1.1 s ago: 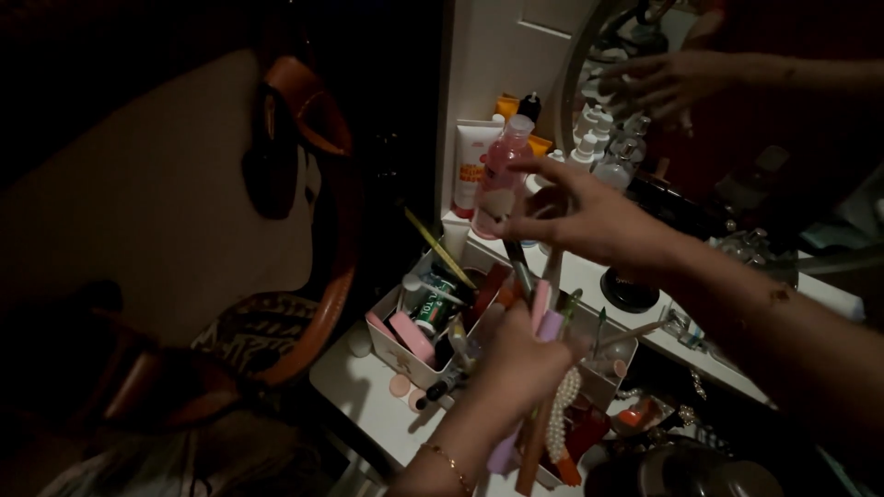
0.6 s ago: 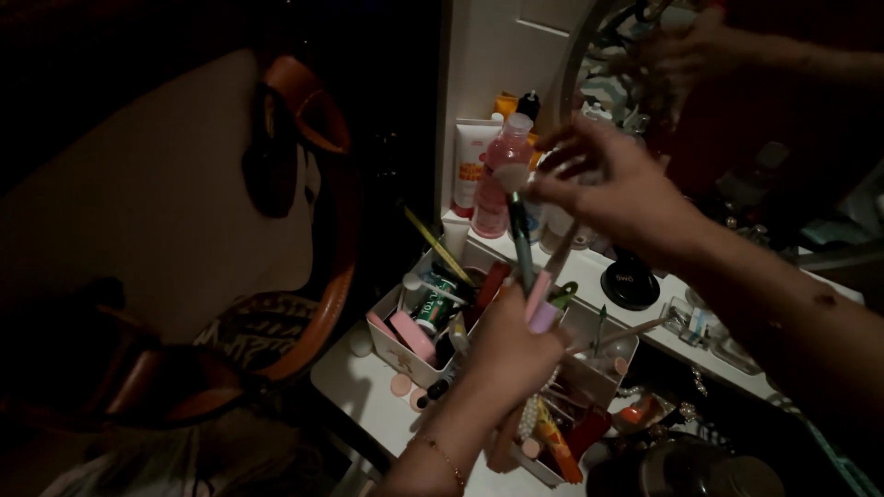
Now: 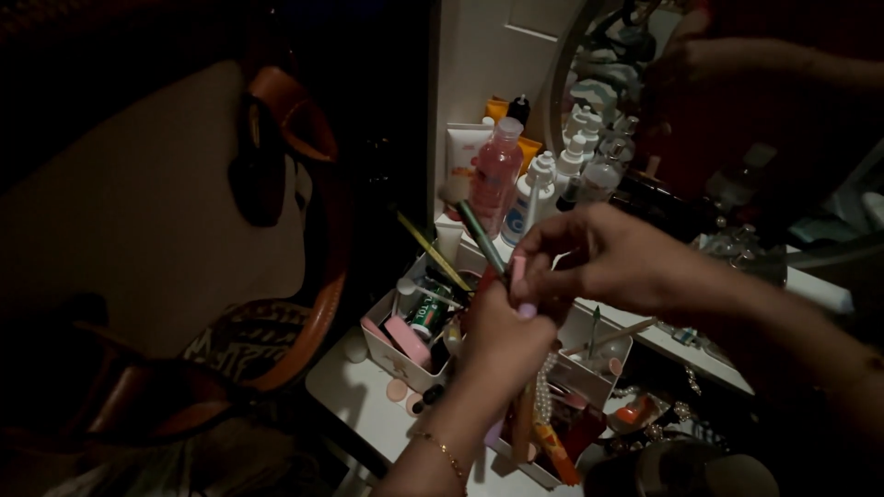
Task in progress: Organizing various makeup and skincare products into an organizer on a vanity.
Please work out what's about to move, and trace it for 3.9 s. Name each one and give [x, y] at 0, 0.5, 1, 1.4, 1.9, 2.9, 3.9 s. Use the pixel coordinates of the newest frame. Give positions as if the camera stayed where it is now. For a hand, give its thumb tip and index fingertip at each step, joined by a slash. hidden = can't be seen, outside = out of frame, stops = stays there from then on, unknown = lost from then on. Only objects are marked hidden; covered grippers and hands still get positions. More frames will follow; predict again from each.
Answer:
bunch of makeup tools with green and pearl clips: [522, 352] [519, 356] [502, 334] [481, 334] [484, 334] [513, 321] [524, 301]
lilac cosmetic tube: [511, 373] [509, 380] [516, 348] [581, 252] [552, 293] hidden hidden
dark green makeup brush: [479, 236] [443, 250] hidden hidden hidden hidden hidden
left hand: [550, 314]/[537, 287] [510, 264]/[543, 291] [475, 265]/[500, 294] [455, 262]/[488, 291] [454, 263]/[485, 294] [481, 255]/[518, 264] [467, 244]/[511, 255]
right hand: [524, 290]/[520, 281] [522, 294]/[509, 258] [548, 268]/[538, 253] [641, 191]/[624, 195] [555, 263]/[557, 251] [571, 246]/[561, 253] [569, 312]/[566, 311]

